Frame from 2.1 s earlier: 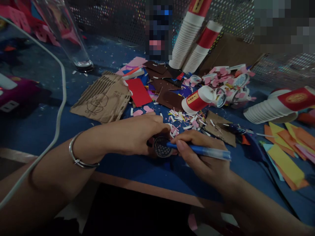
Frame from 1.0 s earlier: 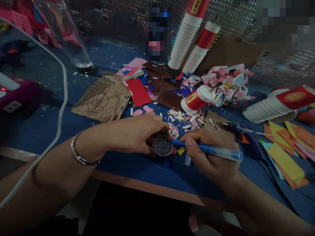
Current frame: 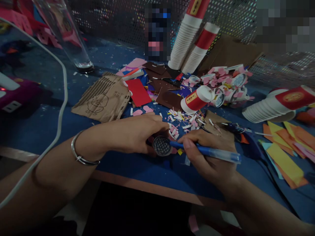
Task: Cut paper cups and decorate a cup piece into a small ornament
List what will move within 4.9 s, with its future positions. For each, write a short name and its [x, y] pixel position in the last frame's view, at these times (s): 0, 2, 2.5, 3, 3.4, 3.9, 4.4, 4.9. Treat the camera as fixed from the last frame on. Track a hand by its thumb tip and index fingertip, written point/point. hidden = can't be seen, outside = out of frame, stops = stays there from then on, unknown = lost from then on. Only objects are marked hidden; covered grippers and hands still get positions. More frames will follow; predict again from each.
round cup-base ornament with blue grid and pink tabs: [162, 146] [165, 147] [165, 147] [165, 147] [165, 147] [164, 144] [168, 96] [186, 117]
blue pen: [205, 151] [215, 141] [212, 142] [213, 142] [210, 142] [209, 142] [210, 139] [216, 127]
right hand: [185, 138]/[182, 151] [199, 130]/[193, 140] [195, 130]/[191, 140] [195, 131]/[191, 142] [193, 132]/[190, 142] [194, 132]/[191, 142] [193, 130]/[187, 133] [191, 127]/[196, 114]

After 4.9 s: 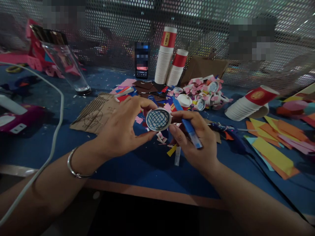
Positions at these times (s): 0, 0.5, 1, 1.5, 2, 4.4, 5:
round cup-base ornament with blue grid and pink tabs: [158, 119] [160, 121] [157, 125] [153, 129] [137, 103] hidden hidden
blue pen: [188, 126] [188, 126] [185, 124] [180, 127] [159, 139] [150, 146] [150, 146]
left hand: [157, 127]/[156, 110] [160, 132]/[158, 111] [161, 136]/[156, 114] [159, 130]/[153, 123] [144, 104]/[140, 103] [143, 104]/[140, 106] [139, 102]/[141, 110]
right hand: [169, 128]/[171, 117] [166, 127]/[174, 115] [164, 128]/[173, 117] [158, 135]/[167, 122] [161, 141]/[149, 134] [215, 81]/[213, 88] [190, 104]/[190, 105]

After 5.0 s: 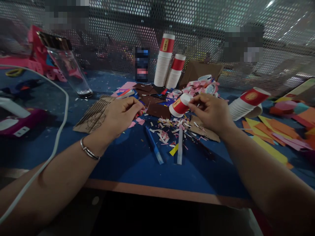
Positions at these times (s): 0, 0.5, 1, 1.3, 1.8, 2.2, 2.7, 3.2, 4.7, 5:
red and white paper cup: [181, 106] [166, 115] [155, 107] [155, 102] [157, 107] [159, 107] [173, 102] [177, 106] [177, 103] [177, 103]
dark thread snips: [205, 149] [205, 149] [205, 149] [205, 149] [202, 145] [194, 122] [204, 116] [202, 108] [184, 112] [182, 113]
left hand: [141, 104]/[143, 111] [169, 129]/[168, 98] [155, 114]/[147, 98] [155, 109]/[150, 94] [157, 109]/[153, 99] [161, 105]/[159, 104] [172, 115]/[172, 96] [177, 121]/[172, 101] [171, 116]/[165, 103] [170, 111]/[165, 104]
right hand: [190, 105]/[190, 106] [182, 120]/[179, 121] [184, 130]/[185, 133] [191, 139]/[197, 143] [196, 134]/[202, 137] [200, 114]/[205, 121] [200, 105]/[207, 109] [192, 109]/[197, 117] [180, 116]/[181, 128] [179, 117]/[180, 128]

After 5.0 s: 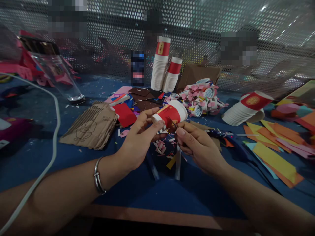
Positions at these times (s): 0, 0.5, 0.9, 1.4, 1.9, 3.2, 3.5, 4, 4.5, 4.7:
red and white paper cup: [170, 116] [170, 112] [171, 112] [168, 110] [169, 110] [181, 111] [182, 113] stops
dark thread snips: [177, 128] [174, 131] [174, 131] [173, 131] [174, 132] [178, 133] [180, 134] [179, 135] stops
left hand: [166, 121]/[160, 111] [168, 124]/[159, 109] [172, 125]/[159, 110] [169, 126]/[152, 112] [169, 129]/[155, 114] [176, 130]/[160, 116] [180, 130]/[162, 118] [179, 129]/[165, 119] [179, 131]/[166, 118] [180, 131]/[166, 121]
right hand: [175, 128]/[177, 138] [175, 129]/[174, 141] [174, 129]/[178, 143] [174, 128]/[176, 143] [175, 130]/[175, 144] [177, 127]/[179, 141] [180, 127]/[181, 143] stops

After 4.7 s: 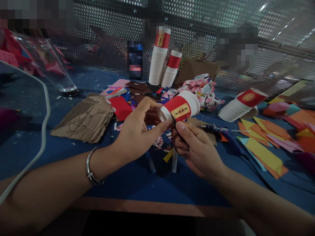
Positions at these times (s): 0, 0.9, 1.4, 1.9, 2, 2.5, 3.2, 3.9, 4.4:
red and white paper cup: [180, 108] [182, 104] [181, 106] [183, 104] [183, 104] [184, 104] [183, 105] [185, 101] [184, 103]
left hand: [178, 124]/[164, 113] [173, 113]/[168, 105] [175, 117]/[169, 108] [174, 116]/[170, 103] [174, 117]/[169, 103] [175, 120]/[168, 104] [174, 123]/[169, 108] [173, 116]/[170, 102] [174, 121]/[169, 103]
right hand: [175, 121]/[177, 137] [177, 121]/[182, 139] [177, 122]/[182, 140] [178, 122]/[182, 140] [178, 122]/[182, 140] [178, 123]/[183, 140] [178, 123]/[180, 140] [179, 120]/[182, 136] [178, 127]/[179, 143]

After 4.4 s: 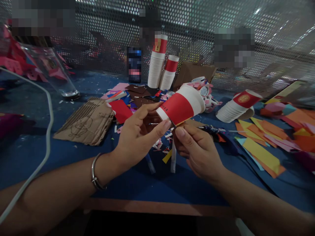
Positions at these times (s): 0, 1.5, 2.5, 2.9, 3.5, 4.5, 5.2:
left hand: [171, 123]/[166, 106] [172, 131]/[169, 104] [171, 120]/[164, 109] [172, 120]/[166, 103] [173, 125]/[166, 109] [171, 121]/[165, 104] [170, 125]/[167, 106]

